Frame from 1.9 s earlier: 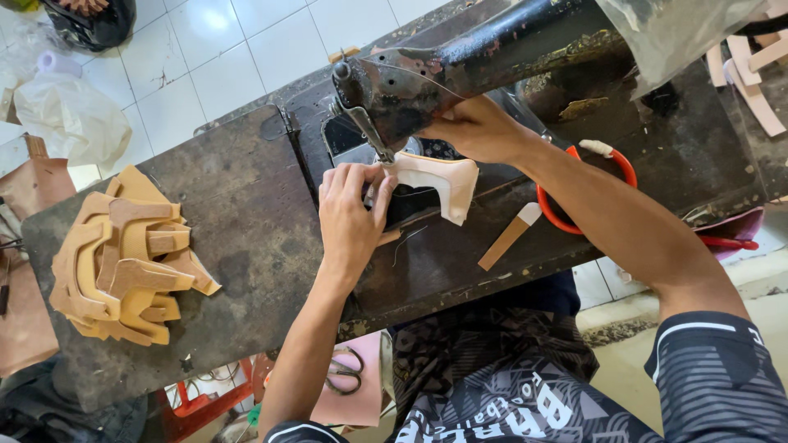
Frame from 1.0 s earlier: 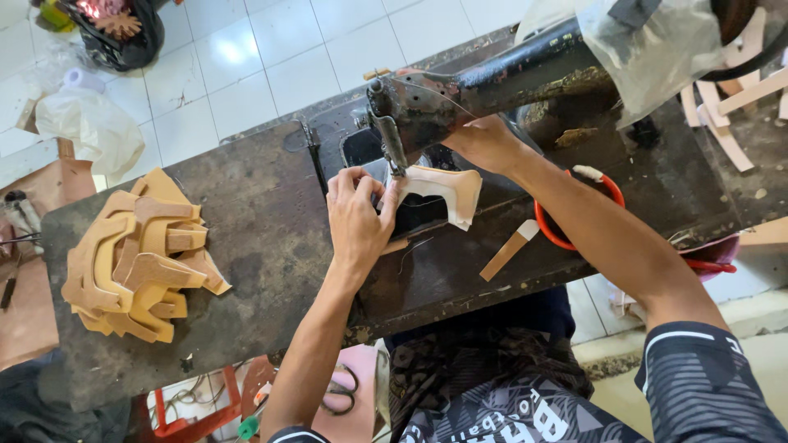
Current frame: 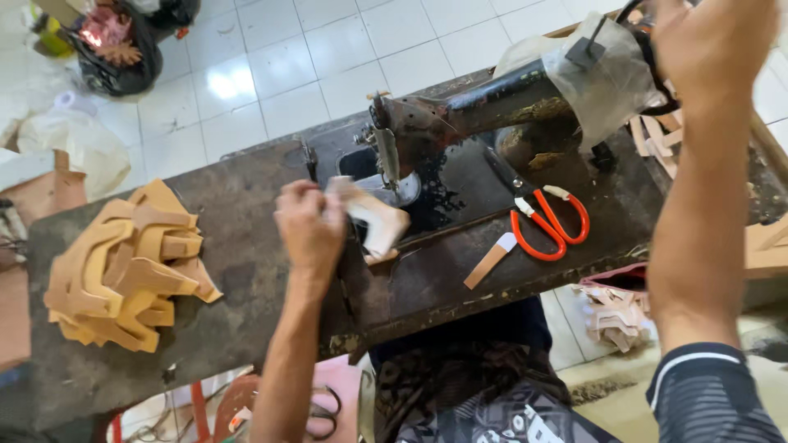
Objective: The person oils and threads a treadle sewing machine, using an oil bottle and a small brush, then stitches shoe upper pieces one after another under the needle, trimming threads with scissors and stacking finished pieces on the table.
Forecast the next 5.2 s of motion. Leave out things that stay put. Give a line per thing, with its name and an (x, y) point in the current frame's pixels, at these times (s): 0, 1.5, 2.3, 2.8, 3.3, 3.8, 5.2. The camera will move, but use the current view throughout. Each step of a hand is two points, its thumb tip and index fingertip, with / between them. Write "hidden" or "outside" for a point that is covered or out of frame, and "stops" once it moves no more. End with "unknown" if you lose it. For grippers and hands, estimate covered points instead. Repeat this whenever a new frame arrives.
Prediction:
tan and white shoe upper piece: (373, 215) (334, 208) (346, 203) (345, 202) (340, 189) (342, 188) (340, 176)
tan strap strip with white tip: (489, 261) (429, 197) (427, 181) (424, 182) (421, 180) (420, 181) (407, 190)
black sewing machine handwheel: (659, 52) (655, 75) (655, 75) (655, 75) (661, 71) (679, 73) (658, 108)
left hand: (339, 199)/(330, 208) (401, 218)/(390, 202) (403, 229)/(394, 219) (400, 230)/(396, 215) (389, 224)/(392, 194) (388, 229)/(391, 195) (384, 215)/(384, 205)
right hand: (680, 5)/outside (442, 194)/(440, 189) (416, 188)/(421, 182) (412, 187)/(416, 179) (686, 40)/(692, 41) (691, 73)/(688, 57) (427, 193)/(416, 190)

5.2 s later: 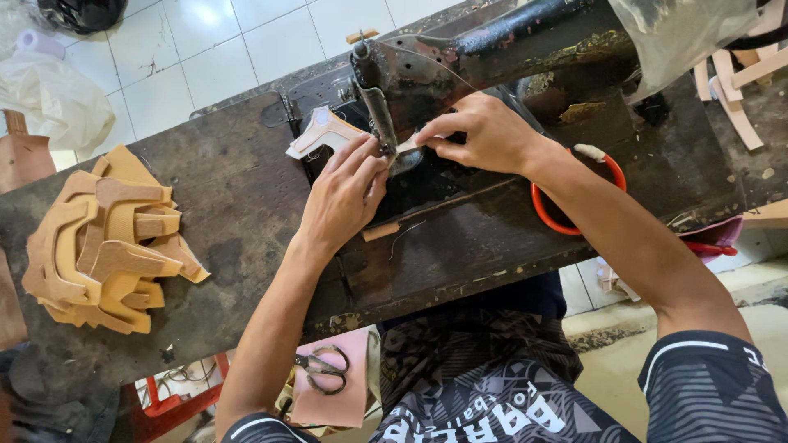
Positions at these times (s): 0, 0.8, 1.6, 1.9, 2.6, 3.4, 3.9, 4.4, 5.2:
tan and white shoe upper piece: (330, 129) (398, 175) (401, 176) (402, 172) (402, 165) (440, 178) (441, 173) (441, 170) (389, 144)
tan strap strip with white tip: (410, 144) hidden hidden hidden hidden (388, 158) (392, 157) (388, 155) (401, 193)
left hand: (384, 175)/(384, 163) (383, 161)/(369, 156) (387, 177)/(387, 166) (384, 175)/(384, 161) (383, 172)/(377, 165) (374, 161)/(367, 149) (371, 161)/(366, 152) (372, 162)/(365, 153) (397, 173)/(376, 140)
right hand: (434, 146)/(421, 142) (399, 123)/(383, 88) (423, 111)/(414, 75) (415, 112)/(407, 96) (413, 114)/(409, 105) (421, 114)/(419, 114) (418, 114)/(418, 121) (421, 111)/(429, 123) (422, 136)/(428, 131)

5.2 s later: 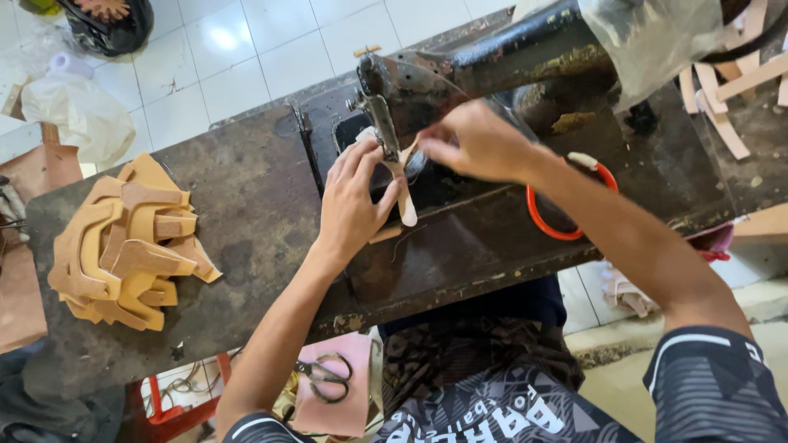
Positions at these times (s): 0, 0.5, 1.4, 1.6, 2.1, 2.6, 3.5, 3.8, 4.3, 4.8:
tan and white shoe upper piece: (394, 154) (370, 138) (410, 52) (418, 52) (412, 49) (334, 105) (291, 185) (308, 217) (332, 260) (416, 244)
tan strap strip with white tip: (405, 201) (403, 193) (396, 175) (395, 174) hidden hidden hidden (390, 175) stops
left hand: (401, 181)/(382, 150) (402, 193)/(379, 153) (395, 184)/(381, 152) (393, 181)/(381, 152) (392, 174)/(384, 152) (388, 174)/(381, 156) (393, 196)/(382, 169) (396, 209)/(385, 174) (402, 217)/(390, 177) (407, 211)/(397, 177)
right hand: (425, 147)/(431, 142) (427, 184)/(412, 169) (428, 185)/(408, 170) (427, 186)/(408, 172) (425, 130)/(428, 131) (418, 137)/(412, 138) (420, 139)/(405, 122) (422, 136)/(404, 118) (418, 137)/(404, 129) (417, 138)/(409, 128)

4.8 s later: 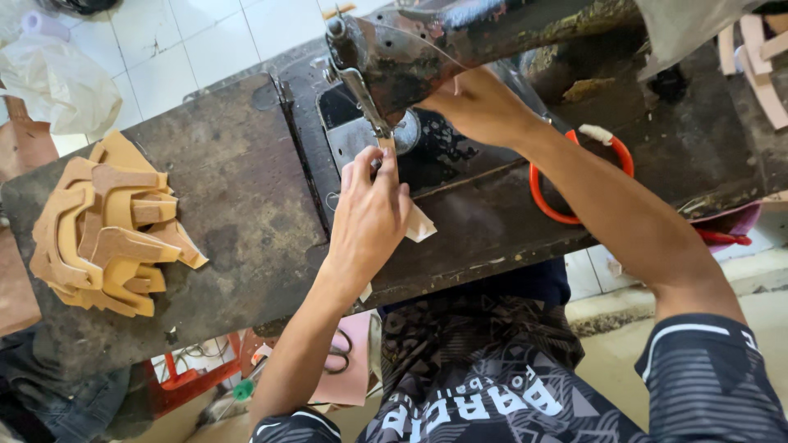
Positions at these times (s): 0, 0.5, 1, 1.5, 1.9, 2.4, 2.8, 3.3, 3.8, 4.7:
tan and white shoe upper piece: (412, 223) (412, 208) (404, 188) (397, 174) (385, 163) (388, 153) (375, 146) (360, 131) (350, 109) (329, 93)
left hand: (403, 187)/(390, 149) (401, 186)/(391, 148) (398, 171)/(372, 136) (387, 150)/(360, 126) (383, 139)/(357, 118) (412, 168)/(371, 143) (393, 162)/(359, 134) (386, 147)/(360, 122) (359, 146)/(356, 123) (119, 178)/(97, 186)
right hand: (412, 104)/(404, 93) (419, 153)/(398, 138) (422, 156)/(403, 141) (422, 154)/(404, 140) (424, 153)/(403, 139) (424, 153)/(403, 139) (423, 153)/(403, 138) (423, 145)/(410, 131) (426, 129)/(420, 118) (422, 141)/(420, 113)

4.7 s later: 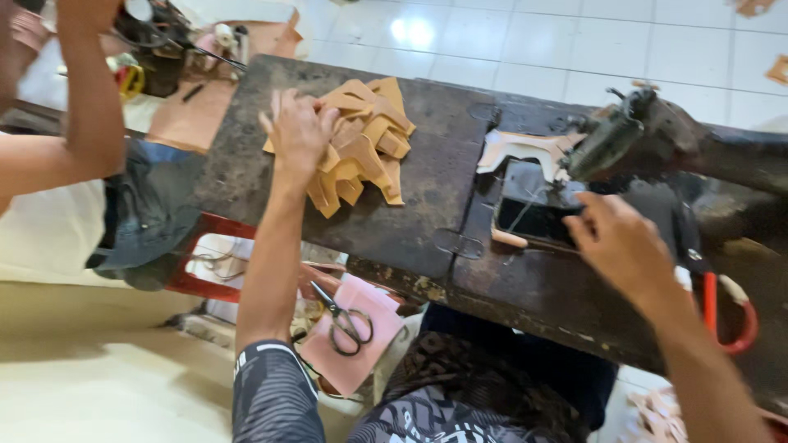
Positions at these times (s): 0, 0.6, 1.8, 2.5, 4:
tan and white shoe upper piece: (308, 138) (558, 246) (513, 251) (504, 314) (582, 260)
tan shoe upper piece: hidden (503, 226) (365, 126) (405, 115) (405, 115)
left hand: (335, 108)/(318, 104) (529, 228)/(528, 194) (390, 161)/(352, 129) (533, 259)/(522, 257) (546, 248)/(553, 234)
right hand: (572, 223)/(582, 203) (543, 222)/(542, 211) (566, 239)/(567, 231) (529, 290)/(513, 277) (573, 218)/(579, 205)

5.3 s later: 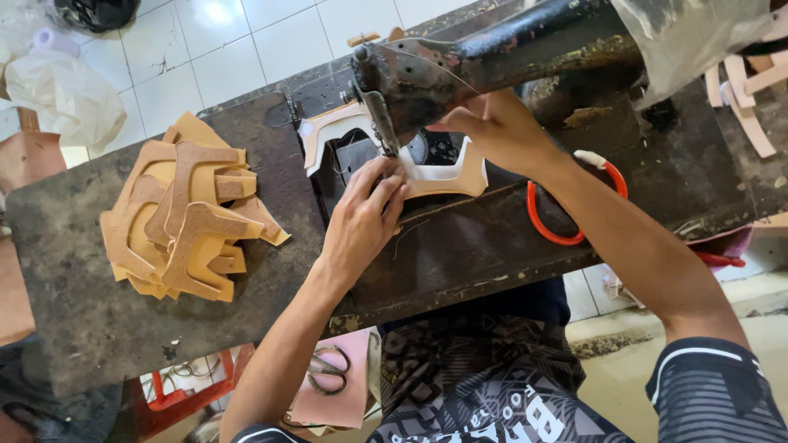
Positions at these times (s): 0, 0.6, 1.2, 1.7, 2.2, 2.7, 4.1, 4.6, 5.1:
tan and white shoe upper piece: (332, 122) (332, 122) (362, 87) (177, 80) (732, 267) (701, 290) hidden hidden hidden
tan strap strip with white tip: hidden hidden (407, 13) (44, 65) (754, 180) hidden hidden hidden hidden
tan and white shoe upper piece: (443, 181) (445, 167) (435, 163) stops
red-handled scissors: (561, 178) (554, 175) (488, 157) (549, 160) (565, 169) (565, 169) (565, 169) (565, 169) (683, 204)
left hand: (404, 188)/(401, 176) (398, 182)/(395, 171) (361, 91)/(351, 72) (161, 114)/(166, 103) (541, 271)/(546, 249) (486, 226)/(484, 220) (514, 242)/(513, 233) (571, 263)/(575, 245) (575, 242)/(595, 238)
right hand: (445, 119)/(437, 108) (557, 206)/(575, 148) (467, 182)/(480, 132) (537, 178)/(555, 134) (687, 292)/(701, 303) (656, 316)/(655, 324) (672, 352)/(673, 338) (600, 289)/(596, 268) (646, 226)/(662, 180)

